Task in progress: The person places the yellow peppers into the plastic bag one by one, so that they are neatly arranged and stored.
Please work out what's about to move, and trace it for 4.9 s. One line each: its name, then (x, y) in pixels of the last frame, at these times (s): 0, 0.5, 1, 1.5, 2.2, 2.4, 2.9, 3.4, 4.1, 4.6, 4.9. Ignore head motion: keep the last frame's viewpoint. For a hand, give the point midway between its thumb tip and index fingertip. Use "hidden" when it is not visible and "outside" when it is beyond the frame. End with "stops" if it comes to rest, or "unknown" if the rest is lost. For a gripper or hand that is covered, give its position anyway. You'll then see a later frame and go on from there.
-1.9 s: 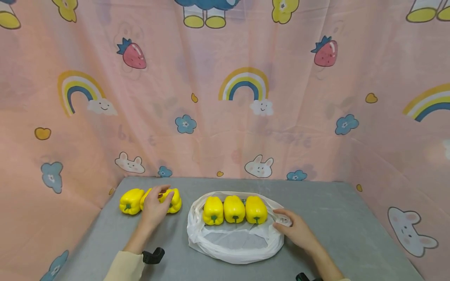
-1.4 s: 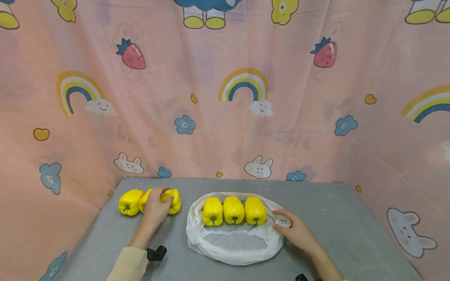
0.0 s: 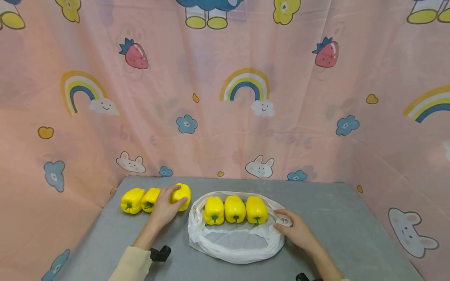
yellow bell pepper: (181, 197) (187, 191) (204, 195) (220, 202) (241, 217) (246, 223) (252, 232) (255, 238) (259, 239) stops
left hand: (191, 191) (198, 186) (215, 192) (231, 199) (252, 212) (256, 215) (261, 223) (264, 228) (267, 230) stops

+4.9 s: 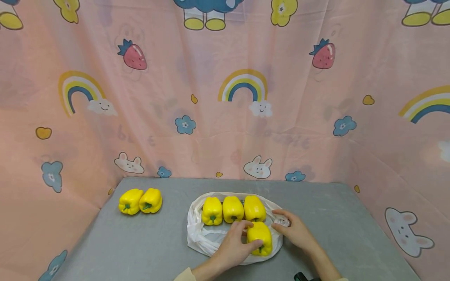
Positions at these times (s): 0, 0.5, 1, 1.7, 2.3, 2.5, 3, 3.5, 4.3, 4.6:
left hand: (265, 233) (253, 226) (233, 217) (197, 199) (168, 189) (161, 187) (156, 188) (160, 193) (164, 195) (166, 195)

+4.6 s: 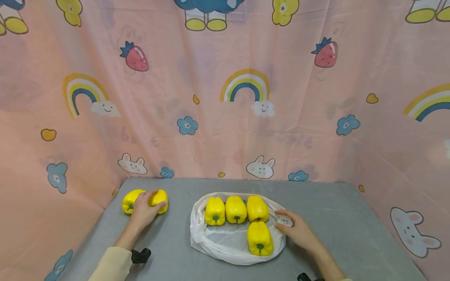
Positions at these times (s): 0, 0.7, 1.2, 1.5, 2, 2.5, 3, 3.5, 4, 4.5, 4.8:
yellow bell pepper: (158, 201) (159, 202) (166, 203) (171, 202) (180, 197) (191, 197) (208, 203) (221, 214) (229, 228) (232, 236) (233, 238)
left hand: (169, 195) (170, 195) (176, 196) (182, 195) (191, 192) (202, 192) (218, 198) (232, 209) (240, 221) (244, 228) (244, 230)

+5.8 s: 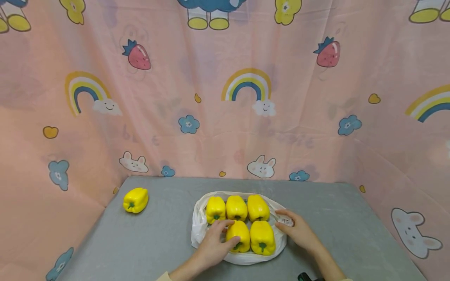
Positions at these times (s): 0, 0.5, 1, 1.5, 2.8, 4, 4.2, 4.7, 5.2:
left hand: (245, 228) (239, 225) (224, 215) (206, 205) (154, 185) (142, 192) (142, 193) stops

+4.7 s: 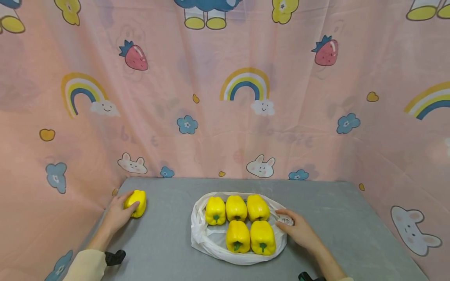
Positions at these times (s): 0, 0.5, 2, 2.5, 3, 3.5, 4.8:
yellow bell pepper: (136, 204) (135, 205) (171, 202) (180, 199) (186, 201) (198, 208) (212, 233)
left hand: (144, 196) (144, 196) (179, 193) (188, 191) (194, 193) (206, 199) (221, 221)

